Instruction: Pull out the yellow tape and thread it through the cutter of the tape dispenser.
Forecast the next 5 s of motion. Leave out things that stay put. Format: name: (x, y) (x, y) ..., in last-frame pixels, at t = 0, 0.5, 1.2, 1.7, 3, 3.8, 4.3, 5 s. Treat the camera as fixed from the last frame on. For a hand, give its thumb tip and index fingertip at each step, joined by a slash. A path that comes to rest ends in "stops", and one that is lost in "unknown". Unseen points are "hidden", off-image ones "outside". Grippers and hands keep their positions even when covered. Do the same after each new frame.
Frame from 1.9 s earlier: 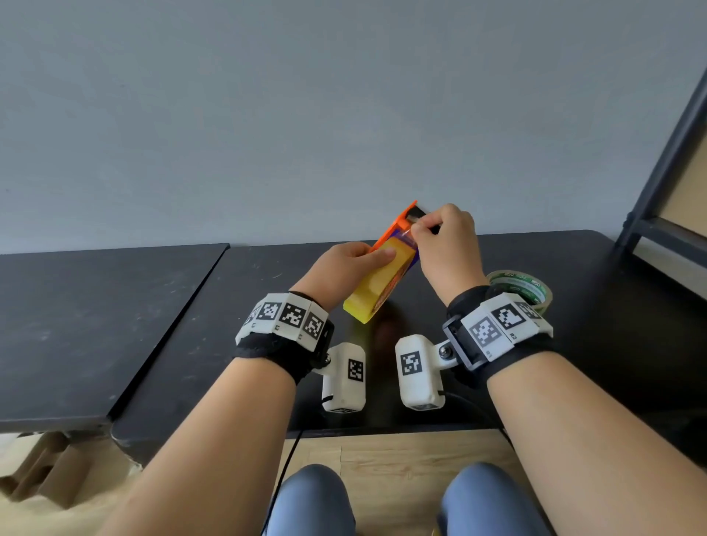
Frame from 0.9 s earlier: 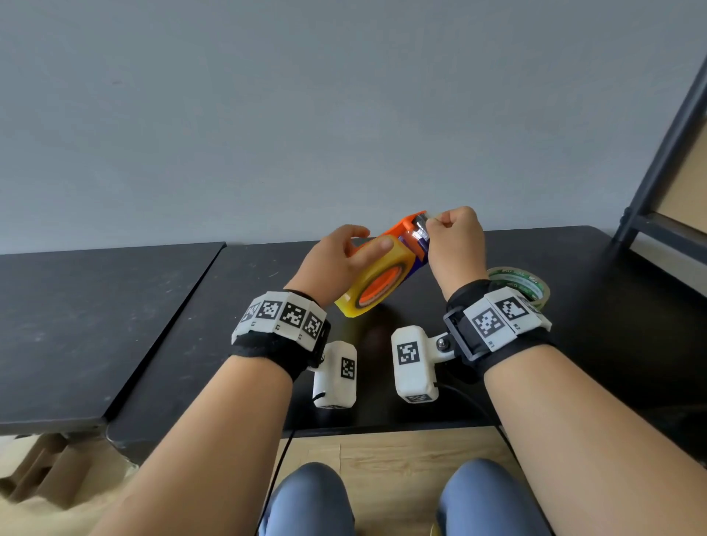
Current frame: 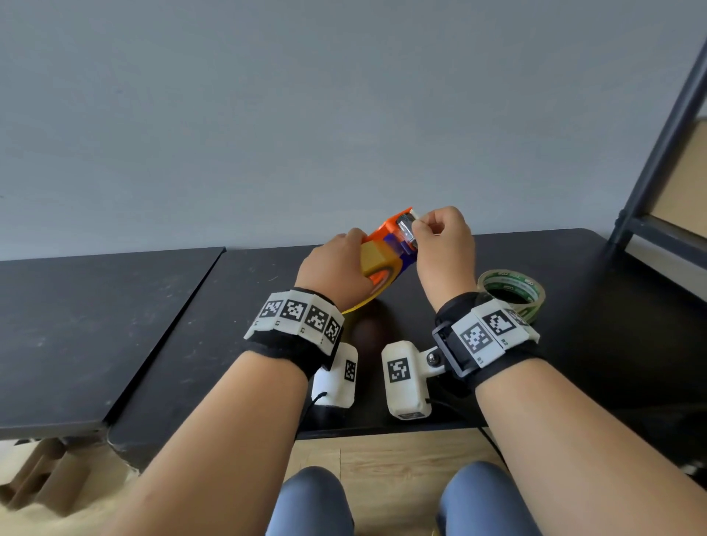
orange and blue tape dispenser with yellow tape roll: (384, 257) (378, 258) (369, 264) (372, 265) (381, 278) (383, 257) (385, 253) (375, 252)
left hand: (380, 270)/(366, 241) (364, 274)/(357, 244) (360, 285)/(352, 246) (365, 284)/(359, 246) (373, 303)/(381, 259) (350, 249)/(370, 195) (368, 202)/(365, 199) (325, 182)/(324, 191)
right hand: (424, 218)/(421, 219) (440, 213)/(434, 212) (414, 234)/(412, 224) (423, 237)/(421, 227) (401, 266)/(404, 271) (418, 276)/(409, 267) (392, 252)/(387, 257) (378, 248)/(386, 249)

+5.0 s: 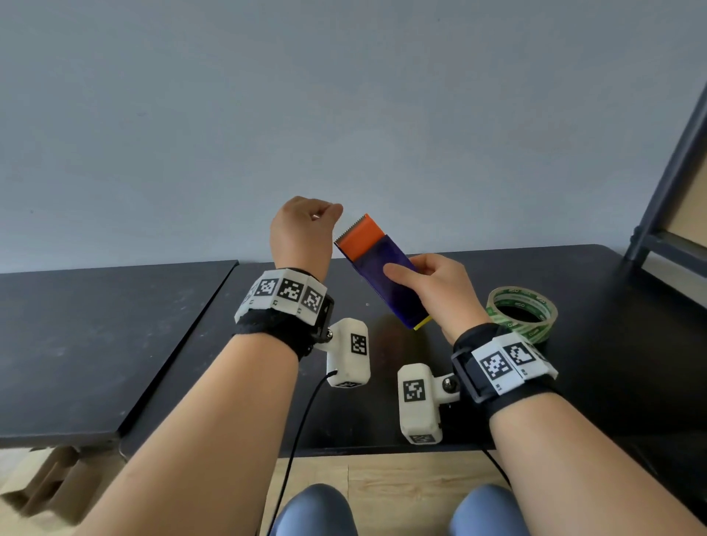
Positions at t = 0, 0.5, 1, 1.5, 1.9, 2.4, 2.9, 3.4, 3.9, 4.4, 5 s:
orange and blue tape dispenser with yellow tape roll: (384, 269) (390, 266) (396, 263) (392, 264) (384, 293) (385, 295) (386, 293) stops
left hand: (335, 200)/(335, 208) (354, 223)/(366, 221) (355, 260)/(365, 214) (350, 270)/(361, 229) (343, 305)/(344, 300) (346, 315)/(347, 305) (324, 294)/(329, 290) (331, 272)/(343, 255) (332, 288)/(336, 286) (347, 296)/(349, 297) (346, 283)/(344, 285)
right hand: (387, 265)/(395, 265) (391, 258)/(401, 263) (394, 251)/(404, 263) (392, 257)/(405, 273) (382, 290)/(401, 281) (381, 300)/(403, 282) (382, 301)/(403, 283) (385, 301)/(400, 281) (384, 299)/(401, 283) (383, 295)/(401, 279) (390, 297)/(401, 283)

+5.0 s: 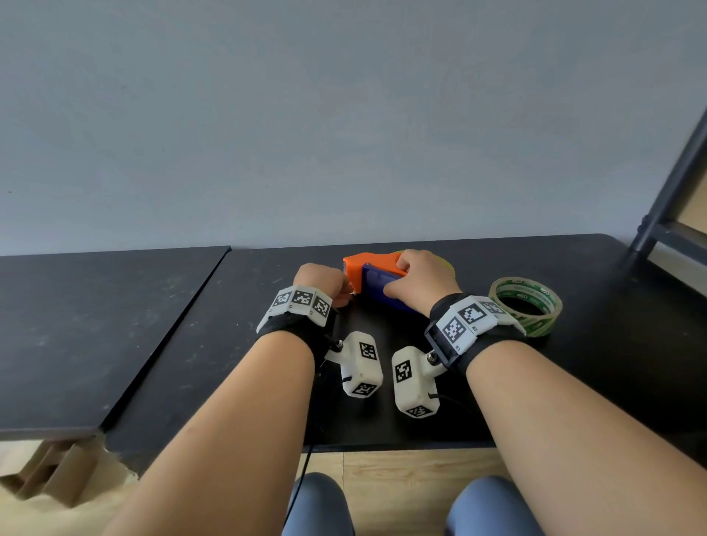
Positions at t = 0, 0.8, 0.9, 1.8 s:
right hand: (389, 287)/(401, 273) (393, 289)/(397, 278) (392, 287)/(395, 275) (405, 288)/(395, 279)

